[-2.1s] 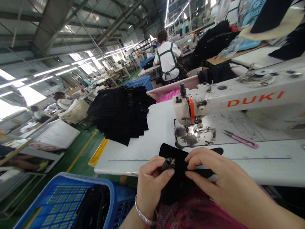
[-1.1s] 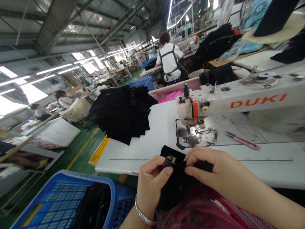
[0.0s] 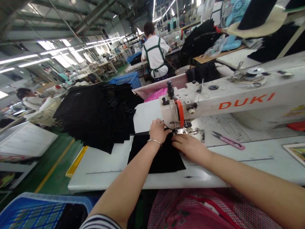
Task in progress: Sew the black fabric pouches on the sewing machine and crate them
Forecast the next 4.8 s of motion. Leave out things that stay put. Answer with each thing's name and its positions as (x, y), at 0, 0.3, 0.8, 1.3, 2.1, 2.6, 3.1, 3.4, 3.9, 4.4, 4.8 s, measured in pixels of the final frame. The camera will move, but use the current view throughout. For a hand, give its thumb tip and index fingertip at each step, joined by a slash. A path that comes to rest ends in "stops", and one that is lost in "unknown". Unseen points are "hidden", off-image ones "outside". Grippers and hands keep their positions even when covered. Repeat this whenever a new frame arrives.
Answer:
black zippered fabric pouch: (156, 153) (162, 154) (158, 150) (159, 150) (159, 150) (159, 148) (158, 148) (159, 149) (158, 148) (157, 145) (155, 136)
left hand: (171, 129)/(169, 126) (174, 136)/(176, 133) (174, 141)/(179, 136) (175, 139)/(180, 136) (181, 172)/(185, 152) (165, 155)/(170, 146) (179, 168)/(186, 163) (180, 172)/(189, 167) (182, 173)/(188, 169) (181, 167)/(187, 164) (178, 153)/(183, 150)
right hand: (179, 146)/(173, 147) (184, 147)/(178, 147) (184, 147)/(178, 146) (185, 146)/(178, 146) (191, 135)/(192, 134) (188, 179)/(187, 164) (191, 174)/(189, 175) (195, 178)/(190, 177) (194, 177)/(190, 178) (193, 174)/(188, 172) (188, 160)/(183, 157)

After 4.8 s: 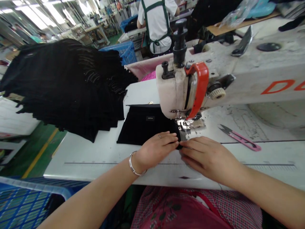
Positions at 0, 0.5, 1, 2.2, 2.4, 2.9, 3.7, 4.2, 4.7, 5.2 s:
black zippered fabric pouch: (148, 126) (149, 122) (148, 117) (148, 161) (162, 181) (165, 175) (166, 176) (167, 170) (170, 171) (162, 170)
left hand: (174, 148)/(181, 145) (173, 145)/(180, 144) (172, 136)/(178, 135) (161, 155)/(165, 149) (176, 154)/(174, 156) (169, 136)/(178, 131) (175, 138)/(177, 138) (154, 146)/(143, 132) (142, 151)/(145, 144) (166, 214)/(169, 179)
right hand: (186, 158)/(180, 154) (187, 152)/(182, 149) (185, 149)/(179, 139) (197, 131)/(190, 130) (192, 131)/(190, 130) (188, 144)/(183, 142) (185, 147)/(179, 142) (189, 147)/(182, 136) (182, 155)/(184, 136) (183, 204)/(182, 204)

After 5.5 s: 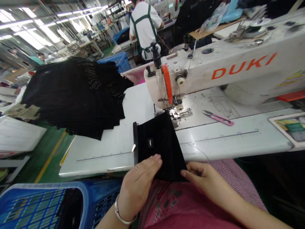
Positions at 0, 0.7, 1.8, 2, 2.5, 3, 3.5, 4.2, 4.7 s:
black zippered fabric pouch: (159, 149) (160, 145) (158, 143) stops
left hand: (150, 173)/(163, 162) (145, 154)/(155, 141) (167, 163)/(170, 160) (164, 159)/(165, 162) (164, 159)/(165, 161) (164, 160)/(165, 162) (163, 160)/(165, 162) (164, 160)/(165, 162) (167, 165)/(172, 157)
right hand: (182, 172)/(191, 181) (173, 145)/(171, 131) (188, 176)/(183, 172) (185, 174)/(184, 172) (188, 174)/(187, 176) (187, 174)/(188, 177) (185, 173)/(190, 180) (187, 177)/(188, 171) (185, 169)/(184, 174)

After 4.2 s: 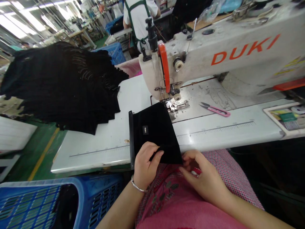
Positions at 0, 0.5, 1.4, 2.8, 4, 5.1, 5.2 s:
black zippered fabric pouch: (153, 135) (154, 135) (155, 136) (151, 126) (148, 100) (143, 98) (142, 98)
left hand: (160, 152)/(161, 154) (164, 157)/(168, 149) (174, 164)/(181, 162) (172, 155)/(176, 153) (163, 116)/(167, 115) (162, 110)/(165, 109) (161, 110)/(165, 109)
right hand: (184, 168)/(185, 162) (182, 160)/(180, 165) (180, 167)/(182, 172) (184, 155)/(174, 153) (173, 119)/(169, 116) (174, 117)/(171, 116) (175, 115)/(172, 115)

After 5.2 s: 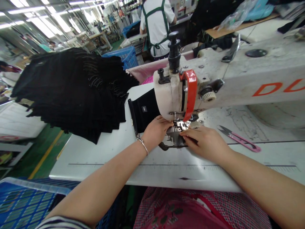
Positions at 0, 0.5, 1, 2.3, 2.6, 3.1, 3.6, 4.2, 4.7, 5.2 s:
black zippered fabric pouch: (151, 111) (157, 163) (155, 161) (152, 154) (153, 155) (149, 137) (148, 126) (150, 123) (148, 122) (148, 118)
left hand: (170, 126)/(175, 126) (173, 152)/(176, 142) (173, 145)/(180, 135) (179, 156)/(182, 153) (193, 178)/(188, 158) (183, 158)/(182, 145) (178, 140)/(179, 132) (176, 139)/(178, 136) (177, 136)/(178, 135) (175, 129)/(176, 128)
right hand: (186, 137)/(182, 136) (193, 132)/(191, 129) (189, 141)/(181, 139) (195, 163)/(191, 167) (195, 154)/(187, 158) (191, 145)/(178, 143) (189, 139)/(178, 131) (187, 136)/(188, 136) (185, 138)/(182, 137) (186, 134)/(180, 131)

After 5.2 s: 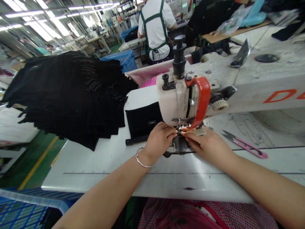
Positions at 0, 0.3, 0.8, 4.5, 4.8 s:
black zippered fabric pouch: hidden hidden hidden outside (130, 163)

